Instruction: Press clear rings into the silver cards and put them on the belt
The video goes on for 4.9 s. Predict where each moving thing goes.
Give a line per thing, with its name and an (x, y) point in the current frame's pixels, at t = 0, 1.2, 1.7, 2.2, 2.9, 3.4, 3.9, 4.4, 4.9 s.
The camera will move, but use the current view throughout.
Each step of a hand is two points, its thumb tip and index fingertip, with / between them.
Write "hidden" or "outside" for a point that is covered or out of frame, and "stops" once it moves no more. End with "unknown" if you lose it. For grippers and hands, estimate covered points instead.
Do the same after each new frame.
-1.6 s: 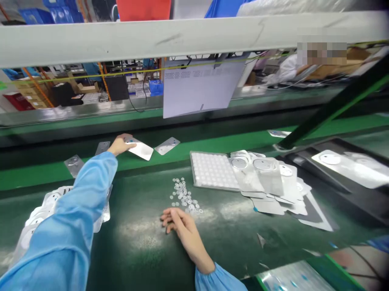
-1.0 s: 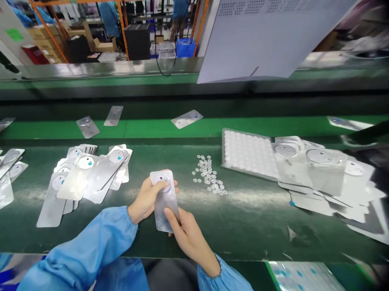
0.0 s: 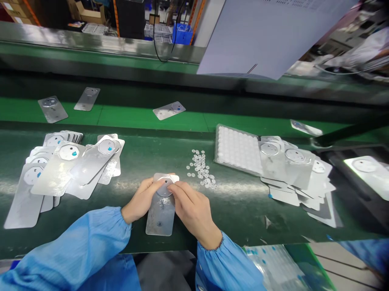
silver card: (162, 206) hidden (164, 206) (165, 204) (168, 204) (146, 158) (120, 104) stops
silver card: (169, 110) (169, 110) (169, 110) (169, 110) (169, 110) (169, 110) (124, 105) (157, 190) (158, 197)
small clear ring: hidden (213, 175) (177, 190) (172, 187) hidden hidden hidden hidden hidden
right hand: (177, 190)/(166, 190) (214, 175)/(210, 181) (177, 189)/(176, 197) (174, 187)/(172, 192) (180, 181)/(180, 189) (186, 195)/(180, 201) (184, 187)/(174, 187) (167, 197)/(167, 210) (183, 187)/(174, 180)

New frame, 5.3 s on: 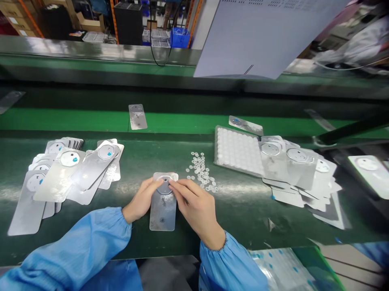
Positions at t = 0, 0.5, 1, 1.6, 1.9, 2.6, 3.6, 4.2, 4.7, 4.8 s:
silver card: (163, 203) (162, 203) (165, 205) (163, 202) (172, 201) (165, 203) (164, 205) (163, 205) (160, 206) (159, 206)
small clear ring: hidden hidden hidden hidden hidden (196, 190) (176, 190) (176, 188) (170, 189) (171, 190)
left hand: (166, 180)/(173, 180) (164, 179)/(168, 182) (167, 181)/(175, 183) (166, 177)/(173, 181) (169, 177)/(174, 180) (171, 187)/(173, 180) (177, 193)/(179, 190) (173, 190)/(176, 187) (171, 195)/(172, 173) (172, 195)/(167, 165)
right hand: (174, 187)/(169, 183) (180, 190)/(168, 190) (175, 186)/(170, 185) (234, 201)/(230, 201) (300, 254)/(290, 245) (197, 187)/(196, 197) (176, 190)/(176, 199) stops

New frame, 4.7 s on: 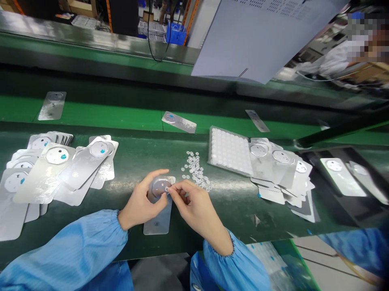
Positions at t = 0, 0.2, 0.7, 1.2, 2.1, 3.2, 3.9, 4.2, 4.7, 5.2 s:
silver card: (158, 208) (157, 208) (160, 202) (104, 112) (37, 101) stops
silver card: (179, 122) (179, 122) (179, 122) (179, 122) (147, 107) (149, 202) (148, 205) (148, 205) (154, 202) (154, 205)
left hand: (167, 194)/(169, 172) (168, 195)/(164, 164) (167, 184)/(157, 163) (116, 105)/(92, 88) (138, 112)/(136, 107) (158, 181)/(158, 183) (157, 182)/(158, 193) (155, 180)/(157, 187) (160, 183)/(160, 182) (160, 186)/(158, 182)
right hand: (171, 189)/(171, 197) (170, 189)/(170, 197) (170, 185)/(173, 191) (181, 185)/(177, 194) (186, 185)/(178, 191) (164, 198)/(157, 198) (164, 187)/(160, 186) (174, 191)/(165, 194) unknown

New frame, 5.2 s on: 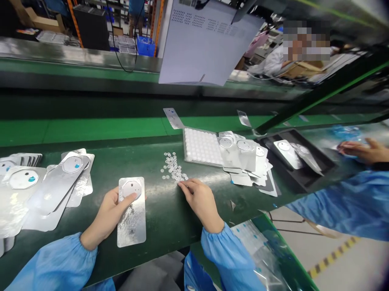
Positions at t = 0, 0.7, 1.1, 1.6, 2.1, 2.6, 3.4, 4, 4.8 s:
silver card: (131, 212) (127, 207) (117, 205) (108, 212) (111, 213) (111, 212) (109, 214) outside outside
silver card: (173, 118) (173, 118) (173, 118) (173, 118) (173, 118) (173, 118) (173, 118) (173, 118) (141, 194)
small clear ring: (178, 183) (173, 177) (154, 190) (142, 198) (142, 196) (139, 195) hidden hidden hidden
left hand: (139, 193)/(140, 189) (137, 195)/(123, 171) (139, 194)/(140, 186) (144, 200)/(144, 197) (141, 200)/(144, 194) (138, 200)/(126, 170) (137, 190)/(134, 188) unknown
right hand: (181, 182)/(179, 186) (175, 175)/(175, 182) (152, 186)/(156, 196) (139, 199)/(144, 205) (141, 197)/(145, 204) (140, 196)/(141, 202) (159, 187)/(154, 198) (167, 190)/(157, 202) (139, 203)/(137, 215)

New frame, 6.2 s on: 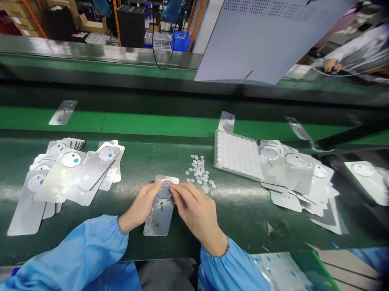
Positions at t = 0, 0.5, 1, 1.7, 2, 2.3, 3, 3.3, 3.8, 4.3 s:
silver card: (160, 207) (159, 209) (169, 207) (165, 201) (168, 205) (170, 208) (164, 209) stops
small clear ring: hidden hidden hidden hidden hidden (187, 199) (178, 199) (173, 193) (170, 191) hidden
left hand: (164, 179)/(170, 195) (162, 176)/(169, 192) (168, 177)/(171, 187) (162, 175)/(163, 174) (166, 186)/(153, 163) (174, 195)/(176, 189) (179, 203)/(179, 190) (175, 200)/(174, 177) (173, 199)/(156, 165) (173, 191)/(169, 179)
right hand: (175, 189)/(171, 189) (181, 196)/(172, 195) (300, 261)/(299, 245) (187, 262)/(182, 244) (199, 240)/(189, 245) (190, 198)/(181, 190) (178, 197)/(177, 206) (174, 193)/(173, 200) (171, 191)/(171, 200) (173, 190)/(178, 195)

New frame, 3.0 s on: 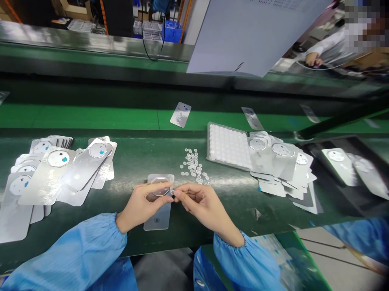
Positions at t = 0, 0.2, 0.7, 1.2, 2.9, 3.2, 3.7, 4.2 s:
silver card: (159, 205) (160, 204) (156, 203) (157, 203) (58, 76) stops
silver card: (181, 114) (181, 114) (181, 114) (181, 114) (170, 98) (165, 183) (151, 195) (154, 198)
small clear ring: (173, 193) (168, 187) (165, 186) hidden hidden hidden hidden hidden
left hand: (174, 197)/(174, 184) (170, 194)/(168, 172) (168, 194)/(150, 160) (168, 186)/(164, 174) (180, 110)/(178, 112) (176, 179)/(170, 174) (161, 175)/(160, 177) (163, 179)/(163, 182)
right hand: (173, 191)/(172, 200) (169, 188)/(169, 194) (166, 186)/(167, 195) (168, 185)/(173, 189) (194, 183)/(177, 182) (166, 192)/(157, 202) (162, 200)/(158, 208) (166, 184)/(159, 179)

